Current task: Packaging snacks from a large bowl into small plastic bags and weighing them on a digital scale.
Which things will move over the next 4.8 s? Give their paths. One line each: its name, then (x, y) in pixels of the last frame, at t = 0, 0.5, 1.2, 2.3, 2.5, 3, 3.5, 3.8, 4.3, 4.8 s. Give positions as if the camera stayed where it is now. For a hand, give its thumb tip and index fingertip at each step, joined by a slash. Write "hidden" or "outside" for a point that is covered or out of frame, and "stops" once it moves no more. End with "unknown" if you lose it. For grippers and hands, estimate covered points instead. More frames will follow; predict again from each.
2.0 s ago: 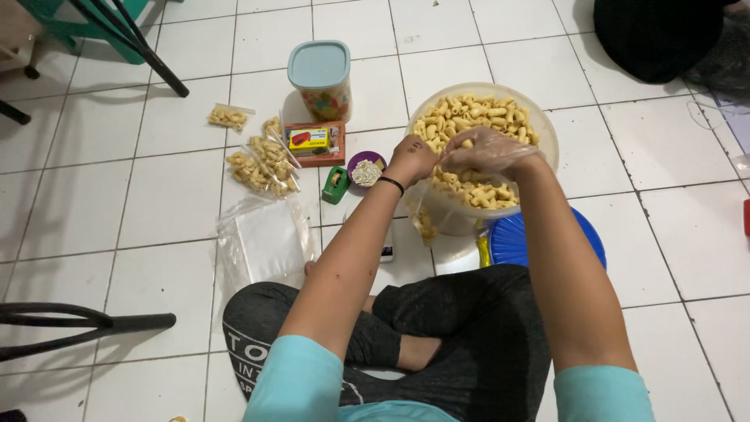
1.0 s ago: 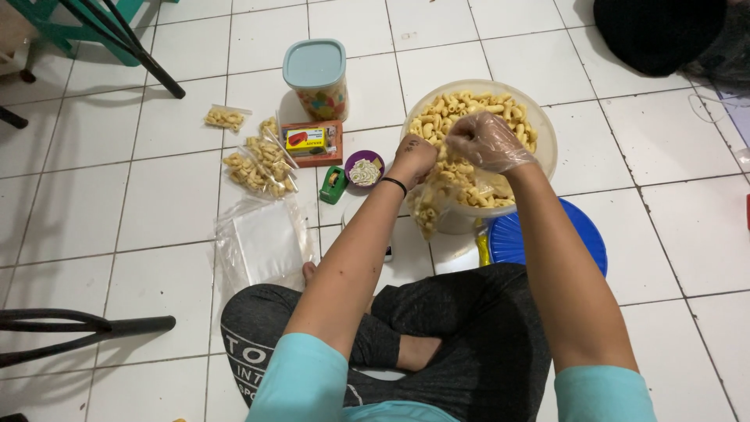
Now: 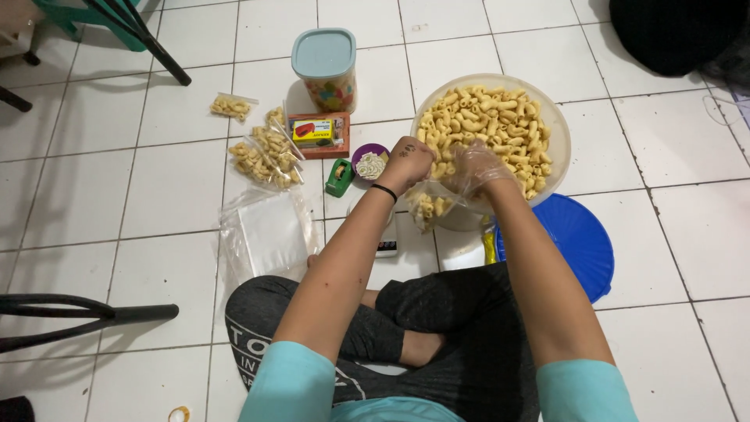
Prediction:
clear plastic bag of snacks: (430, 202) (431, 198) (438, 195) (440, 190) (441, 187) (439, 186) (442, 187) (441, 188) (437, 183) (423, 186)
left hand: (429, 157)/(433, 160) (438, 151)/(446, 150) (444, 147)/(451, 145) (438, 147)/(442, 148) (440, 143)/(443, 146) (435, 145)/(441, 147) (440, 144)/(442, 149) (441, 144)/(445, 149) (428, 145)/(430, 147) (416, 150)/(427, 149)
right hand: (441, 186)/(446, 154) (477, 155)/(474, 139) (459, 176)/(460, 151) (486, 127)/(473, 114) (484, 178)/(498, 145) (462, 170)/(469, 161) (468, 143)/(470, 133) (454, 169)/(453, 144) (481, 146)/(478, 132) (441, 180)/(440, 158)

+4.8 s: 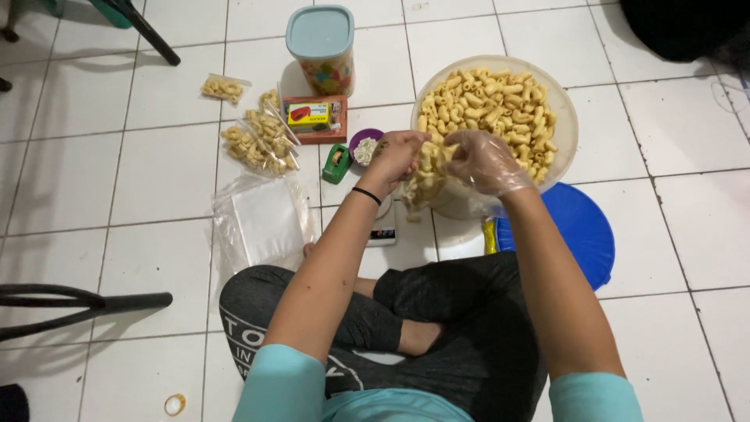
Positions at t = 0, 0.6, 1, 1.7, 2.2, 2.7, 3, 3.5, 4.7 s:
clear plastic bag of snacks: (424, 176) (370, 187) (339, 205) (342, 221) (345, 223) (346, 227) (341, 224) (339, 222) (334, 218)
left hand: (417, 139)/(429, 137) (325, 168)/(336, 160) (298, 194)/(336, 184) (309, 190)/(339, 196) (307, 193)/(344, 200) (308, 194)/(349, 200) (313, 201)/(344, 200) (309, 202)/(335, 200) (303, 199)/(325, 206)
right hand: (443, 170)/(443, 147) (383, 164)/(381, 165) (351, 176)/(352, 170) (392, 177)/(392, 182) (402, 215)/(402, 205) (344, 242)/(340, 207) (355, 237)/(358, 235) (359, 222)/(362, 228) (341, 220)/(343, 210)

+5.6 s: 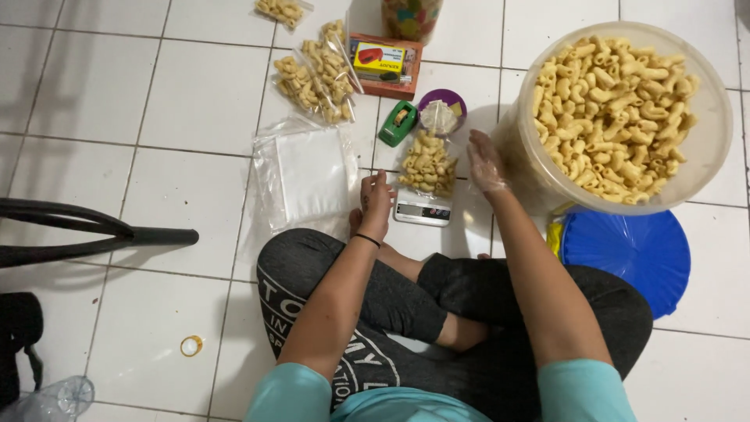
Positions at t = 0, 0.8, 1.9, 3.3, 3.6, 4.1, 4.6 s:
clear plastic bag of snacks: (429, 162) (429, 162) (495, 162) (569, 178) (466, 188) (431, 163) (429, 164)
left hand: (382, 172)/(382, 178) (401, 185)/(402, 187) (501, 189)/(490, 157) (561, 151)/(553, 144) (417, 158)/(417, 159) (401, 191)/(393, 183) (394, 186)/(389, 178)
right hand: (468, 149)/(471, 132) (463, 208)/(465, 196) (536, 146)/(528, 149) (611, 164)/(596, 180) (493, 161)/(490, 158) (451, 139)/(451, 142) (465, 212)/(464, 197)

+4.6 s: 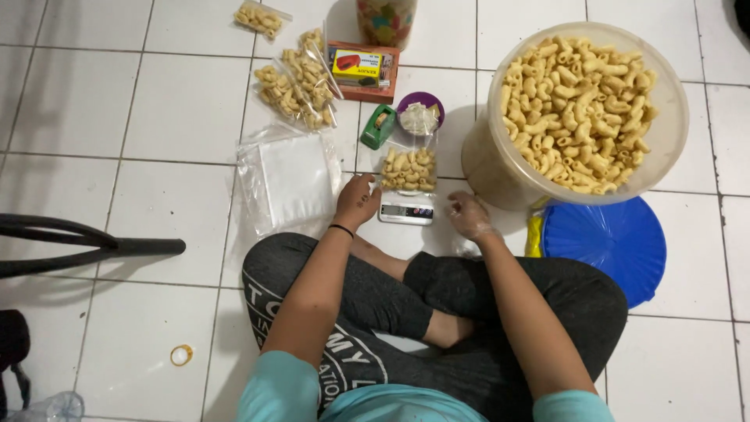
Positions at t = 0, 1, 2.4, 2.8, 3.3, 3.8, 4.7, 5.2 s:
clear plastic bag of snacks: (409, 165) (409, 165) (563, 142) (570, 147) (599, 151) (545, 161) (408, 167) (412, 162)
left hand: (378, 189)/(373, 182) (387, 193)/(384, 188) (576, 141)/(542, 127) (563, 123)/(539, 120) (631, 126)/(589, 118) (525, 128)/(532, 123) (374, 178)/(374, 174) (378, 181)/(379, 180)
right hand: (450, 212)/(448, 197) (439, 169)/(450, 167) (563, 162)/(586, 123) (588, 135)/(584, 142) (608, 154)/(609, 145) (567, 149)/(553, 148) (436, 147)/(439, 140) (441, 211)/(440, 206)

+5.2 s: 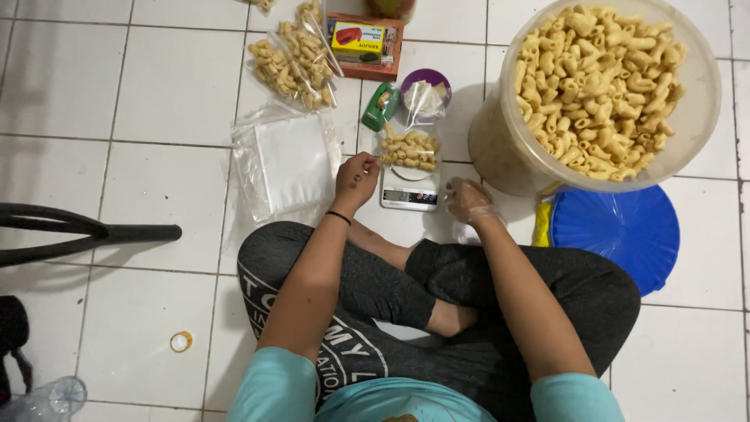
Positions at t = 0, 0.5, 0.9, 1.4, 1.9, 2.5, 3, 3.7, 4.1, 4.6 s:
clear plastic bag of snacks: (411, 144) (411, 144) (411, 144) (409, 144) (459, 148) (591, 123) (590, 126) (578, 125) (577, 124) (596, 128)
left hand: (376, 164)/(377, 163) (377, 166)/(378, 164) (383, 165)/(384, 164) (382, 162)/(383, 161) (452, 155)/(446, 143) (560, 119)/(557, 98) (570, 124)/(560, 121) (547, 106)/(545, 104) (555, 111)/(548, 110) (571, 96)/(584, 101)
right hand: (441, 196)/(440, 190) (449, 205)/(448, 195) (458, 167)/(457, 167) (431, 126)/(433, 127) (493, 128)/(488, 128) (588, 139)/(612, 107) (596, 131)/(611, 138) (616, 132)/(611, 132) (610, 125)/(613, 136) (650, 130)/(649, 116)

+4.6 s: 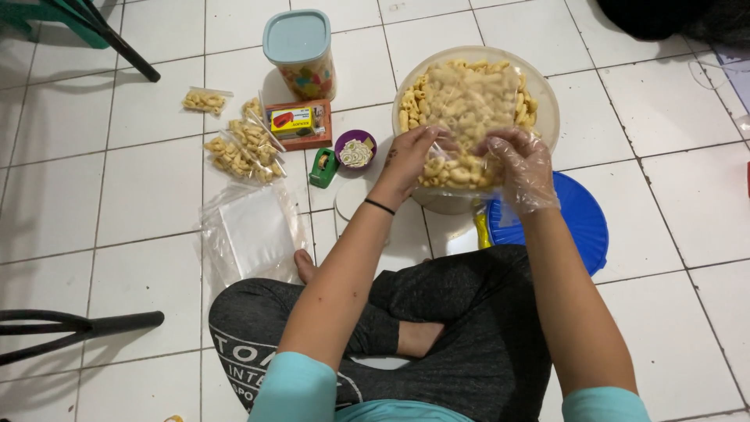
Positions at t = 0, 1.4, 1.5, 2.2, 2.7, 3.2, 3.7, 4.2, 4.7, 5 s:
clear plastic bag of snacks: (463, 147) (353, 200) (355, 200) (355, 200) (355, 200) (357, 199) (379, 187) (476, 146) (487, 146) (481, 155)
left hand: (436, 128)/(450, 129) (323, 210)/(326, 210) (324, 212)/(326, 210) (333, 212)/(334, 213) (335, 213)/(337, 214) (333, 214)/(335, 215) (366, 187)/(368, 183) (460, 139)/(457, 144) (467, 126)/(464, 152) (462, 134)/(461, 155)
right hand: (490, 139)/(489, 129) (388, 199)/(393, 182) (402, 222)/(406, 209) (402, 242)/(398, 231) (402, 211)/(405, 209) (380, 186)/(382, 182) (396, 173)/(395, 169) (451, 168)/(458, 134) (468, 150)/(472, 144) (473, 125)/(476, 142)

